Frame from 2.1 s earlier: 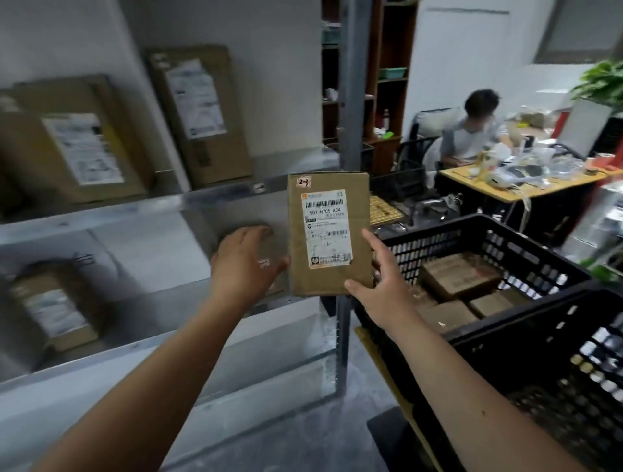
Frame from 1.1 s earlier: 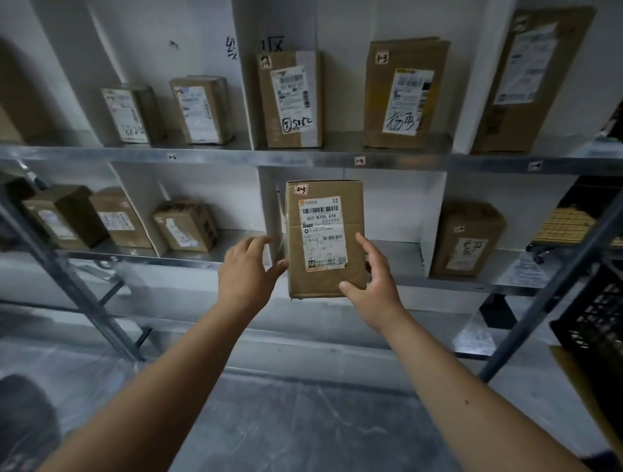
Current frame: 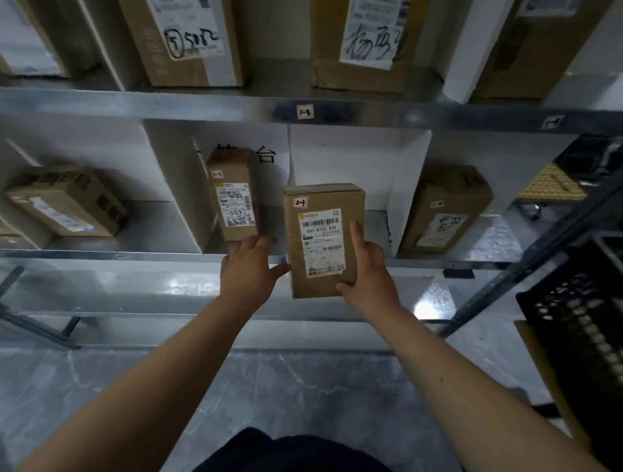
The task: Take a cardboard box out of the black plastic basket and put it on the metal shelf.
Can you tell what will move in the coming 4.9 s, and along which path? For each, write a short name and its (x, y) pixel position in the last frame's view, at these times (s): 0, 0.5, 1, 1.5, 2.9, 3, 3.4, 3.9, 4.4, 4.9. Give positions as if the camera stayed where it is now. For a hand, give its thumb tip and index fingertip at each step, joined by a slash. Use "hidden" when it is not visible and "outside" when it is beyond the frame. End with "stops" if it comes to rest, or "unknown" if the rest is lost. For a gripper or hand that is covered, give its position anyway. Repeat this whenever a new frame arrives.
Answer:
brown cardboard box with white shipping label: (324, 241) (329, 224) (335, 211) (338, 197) (335, 204) (335, 204) (335, 204) hidden hidden hidden
small cardboard box marked 5282: outside outside outside outside outside outside outside outside outside (604, 321)
left hand: (291, 263)/(274, 237) (295, 242)/(289, 217) (299, 227)/(293, 203) (303, 215)/(297, 195) (431, 320)/(438, 288) (470, 331)/(477, 298) outside outside outside (568, 317)/(579, 311)
right hand: (339, 282)/(359, 219) (346, 262)/(352, 211) (344, 245)/(345, 206) (349, 231)/(352, 195) (446, 344)/(480, 325) (481, 356)/(523, 339) outside outside outside (586, 326)/outside

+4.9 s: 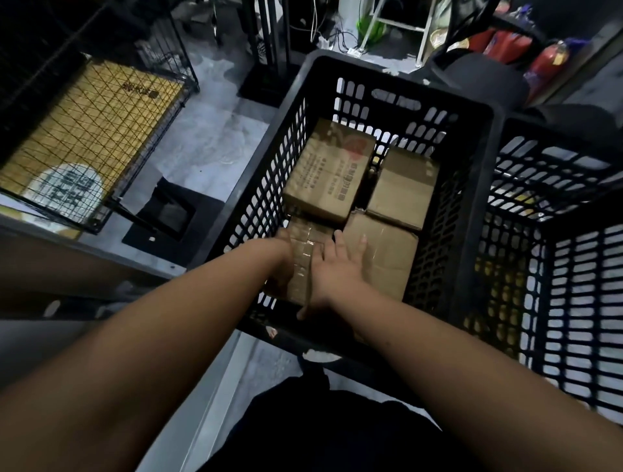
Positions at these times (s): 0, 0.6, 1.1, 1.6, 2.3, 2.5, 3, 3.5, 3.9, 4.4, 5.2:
small cardboard box marked 5282: (303, 261) (304, 253) (324, 234) (395, 213) (557, 259) (569, 248) outside outside (576, 365) hidden hidden
left hand: (286, 285)/(286, 247) (294, 263)/(294, 244) (297, 237)/(311, 220) (350, 224)/(361, 174) (519, 259)/(472, 223) (526, 285)/(471, 239) (576, 407)/(523, 264) (578, 378)/(522, 306) (442, 363)/(458, 339) unknown
right hand: (298, 316)/(322, 242) (305, 278)/(314, 239) (346, 222)/(343, 222) (441, 161)/(423, 186) (603, 269)/outside (619, 285)/outside outside (603, 401)/outside (572, 407)/outside unknown

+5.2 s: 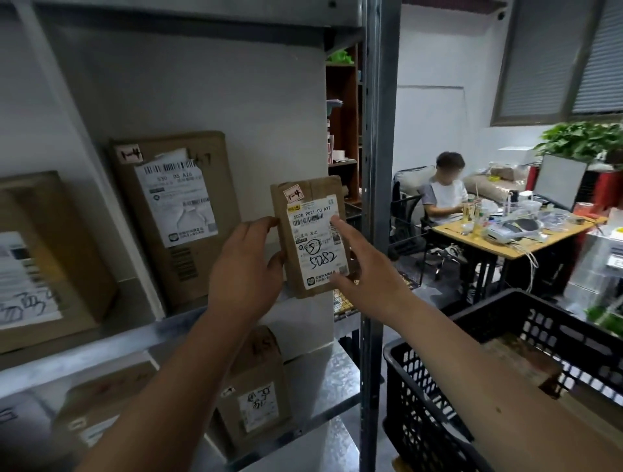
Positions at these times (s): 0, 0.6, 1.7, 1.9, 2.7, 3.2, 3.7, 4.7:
small cardboard box marked 5282: (314, 236) (303, 222) (296, 213) (295, 213) (297, 215) (297, 215) hidden hidden
cardboard box with red stamp and printed text: (521, 362) (521, 362) (521, 362) (521, 362) (521, 362) (521, 362) (521, 362) (509, 355)
left hand: (283, 253)/(274, 215) (274, 244)/(266, 214) (289, 252)/(267, 201) (287, 258)/(261, 204) (345, 305)/(328, 262) (453, 374)/(439, 331) (479, 389)/(477, 362) (480, 381)/(488, 369)
right hand: (333, 276)/(334, 216) (323, 259)/(315, 203) (315, 256)/(309, 200) (316, 257)/(311, 202) (370, 309)/(358, 266) (466, 384)/(459, 340) (523, 409)/(530, 377) (500, 402)/(520, 378)

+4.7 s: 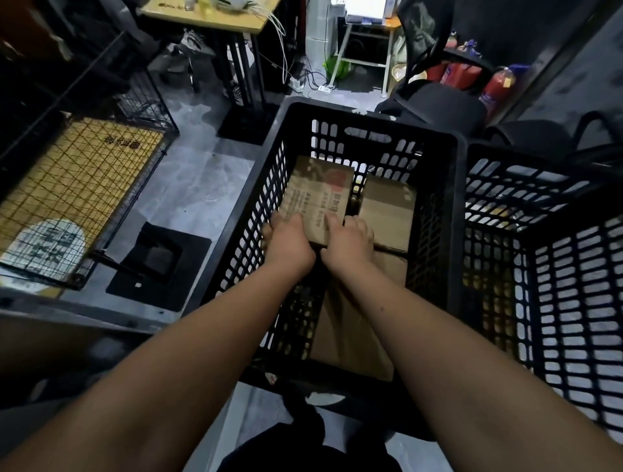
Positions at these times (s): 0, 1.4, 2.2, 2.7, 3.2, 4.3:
cardboard box with red stamp and printed text: (315, 199) (364, 194) (406, 189) (366, 172) (355, 183) outside
left hand: (301, 246)/(301, 223) (333, 207)/(311, 142) (347, 164)/(346, 139) (314, 200)/(282, 157) (288, 218)/(244, 205) outside
right hand: (323, 250)/(329, 211) (391, 180)/(411, 148) (454, 147)/(445, 126) (413, 194)/(417, 142) (394, 218)/(423, 124) outside

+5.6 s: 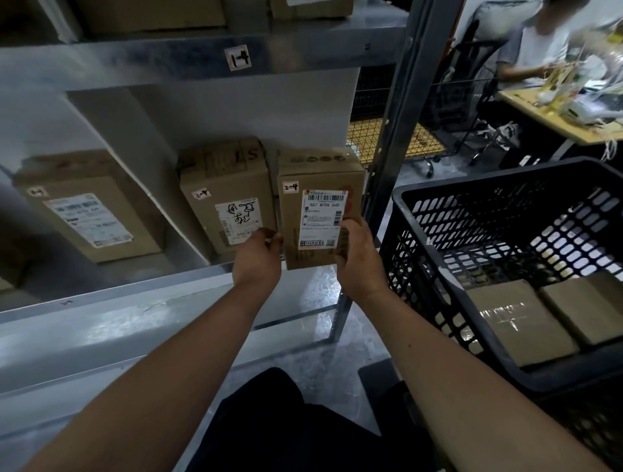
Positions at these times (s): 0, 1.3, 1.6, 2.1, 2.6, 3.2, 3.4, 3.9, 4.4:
cardboard box with red stamp and printed text: (320, 208) (315, 185) stops
large taped cardboard box: (516, 323) (516, 323) (516, 323) (516, 323) (516, 323) (516, 323) (516, 323) (516, 323) (502, 299)
left hand: (276, 233)/(275, 236) (299, 248)/(296, 218) (296, 249)/(292, 225) (293, 279)/(291, 254) (323, 267)/(309, 232) (517, 230)/(522, 203) (538, 241)/(544, 219) (481, 292)/(473, 286) (457, 273)/(466, 275)
right hand: (342, 257)/(340, 223) (318, 245)/(332, 200) (323, 249)/(336, 205) (335, 279)/(335, 253) (357, 263)/(358, 222) (535, 276)/(556, 244) (553, 279)/(564, 266) (509, 310)/(511, 317) (491, 325)/(520, 318)

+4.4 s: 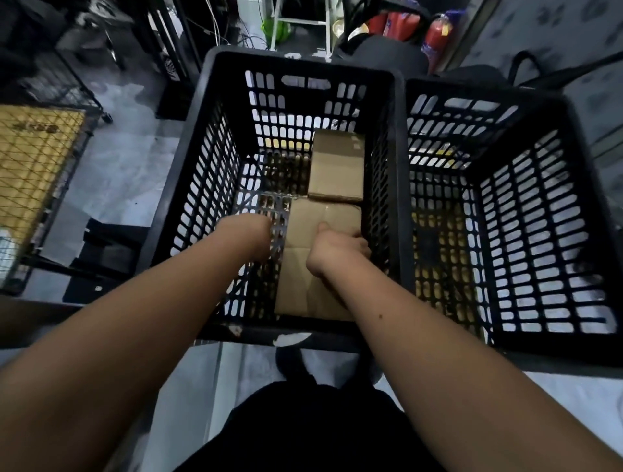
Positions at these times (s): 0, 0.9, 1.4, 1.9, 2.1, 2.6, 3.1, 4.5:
large taped cardboard box: (316, 259) (282, 248) (289, 212) (320, 146) (324, 150) (316, 162) (299, 144) (365, 76)
left hand: (265, 253)/(268, 240) (243, 238)/(245, 242) (271, 196)/(257, 202) (265, 90)/(262, 131) (257, 77)/(260, 114) (217, 86)/(252, 136) (249, 180)/(230, 135) (249, 154)/(214, 108)
right hand: (325, 267)/(326, 230) (297, 241)/(319, 205) (304, 190)/(328, 153) (343, 114)/(366, 94) (363, 93)/(363, 105) (368, 136)/(360, 130) (342, 174)/(345, 145) (338, 181)/(372, 77)

